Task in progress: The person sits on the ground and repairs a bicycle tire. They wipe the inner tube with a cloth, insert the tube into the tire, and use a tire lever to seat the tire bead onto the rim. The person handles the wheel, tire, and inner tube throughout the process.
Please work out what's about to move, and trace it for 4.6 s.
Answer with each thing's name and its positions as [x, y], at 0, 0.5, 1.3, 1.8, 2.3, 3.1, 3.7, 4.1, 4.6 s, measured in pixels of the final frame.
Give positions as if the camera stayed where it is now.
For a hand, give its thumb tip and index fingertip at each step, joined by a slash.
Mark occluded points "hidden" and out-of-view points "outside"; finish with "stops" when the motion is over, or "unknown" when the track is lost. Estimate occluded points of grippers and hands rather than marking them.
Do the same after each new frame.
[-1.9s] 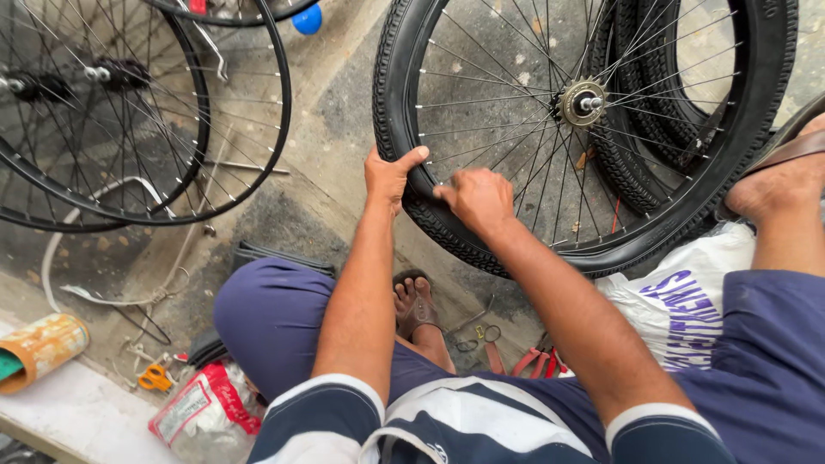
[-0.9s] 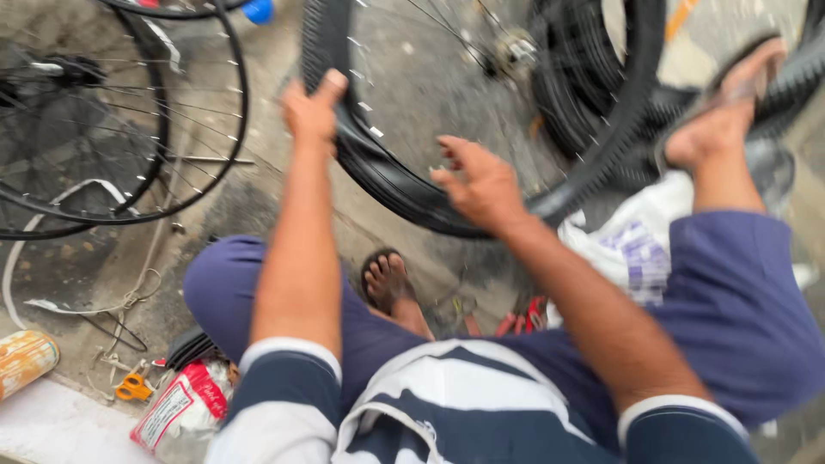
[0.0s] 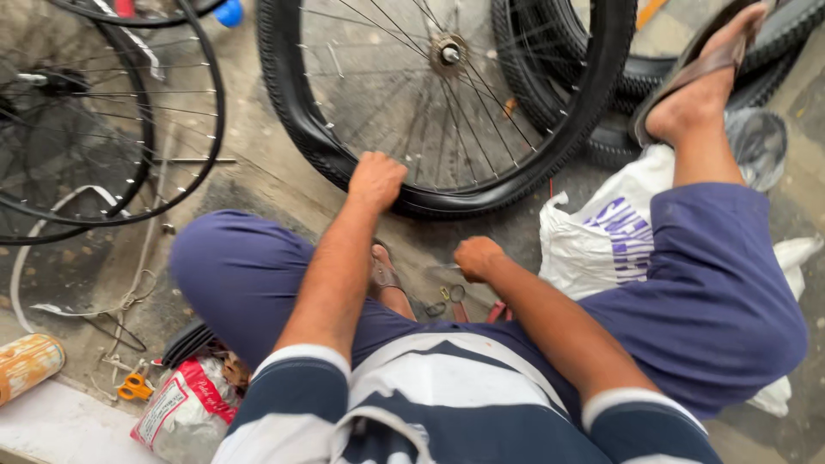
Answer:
metal tire lever: [458, 267] [510, 297] [478, 162] [430, 168] [430, 162] [370, 141] [378, 150] [362, 194] [371, 224]
left hand: [397, 176]/[396, 177] [414, 194]/[413, 173] [397, 200]/[398, 181] [408, 191]/[411, 183] [406, 190]/[413, 179] [343, 140]/[293, 141] [342, 143]/[316, 126] [341, 147]/[319, 130] [319, 136]/[294, 134]
right hand: [475, 269]/[474, 269] [480, 304]/[485, 309] [467, 152]/[464, 167] [431, 172]/[429, 186] [427, 171]/[438, 188] [374, 153]/[373, 156] [375, 157]/[380, 168] [356, 203]/[355, 210] [375, 227]/[385, 225]

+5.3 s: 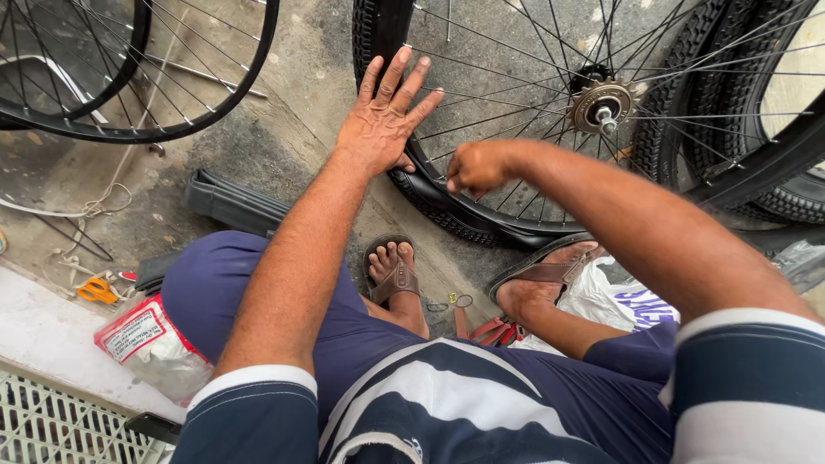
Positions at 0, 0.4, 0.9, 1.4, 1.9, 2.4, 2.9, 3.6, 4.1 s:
spoked bicycle wheel with black tire: [599, 106] [596, 95] [577, 76] [587, 88] [587, 88] [568, 47] [567, 74] [564, 42] [603, 110]
metal tire lever: [451, 178] [416, 200] [474, 192] [478, 200] [461, 225] [448, 271] [467, 337] stops
left hand: [410, 173]/[443, 91] [410, 168]/[439, 86] [423, 173]/[425, 62] [421, 179]/[433, 66] [423, 178]/[435, 69] [468, 185]/[473, 125] [487, 187]/[472, 158] [458, 243]/[494, 195] [498, 287]/[507, 243]
right hand: [447, 190]/[458, 197] [399, 208]/[397, 210] [483, 208]/[492, 204] [478, 207]/[487, 204] [449, 230]/[445, 237] [445, 259]/[451, 251] [583, 406]/[589, 377] outside outside

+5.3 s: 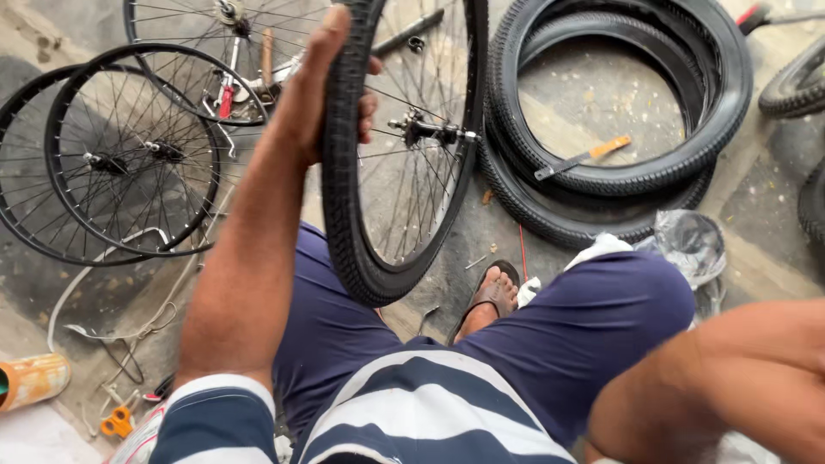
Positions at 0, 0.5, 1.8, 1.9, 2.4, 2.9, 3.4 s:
spoked bicycle wheel with black tire: [412, 129] [433, 132] [436, 133] [435, 129] [441, 110] [439, 109] [463, 112]
left hand: [336, 32]/[378, 73] [406, 36]/[445, 53] [416, 115]/[381, 47] [416, 116]/[371, 38] [420, 132]/[383, 48] [438, 112]/[394, 35] [446, 58]/[424, 38]
right hand: [544, 273]/[534, 253] [550, 184]/[546, 177] [390, 246]/[391, 252] [388, 247]/[393, 255] [399, 244]/[405, 252] [400, 250]/[401, 241] [407, 272]/[445, 233]

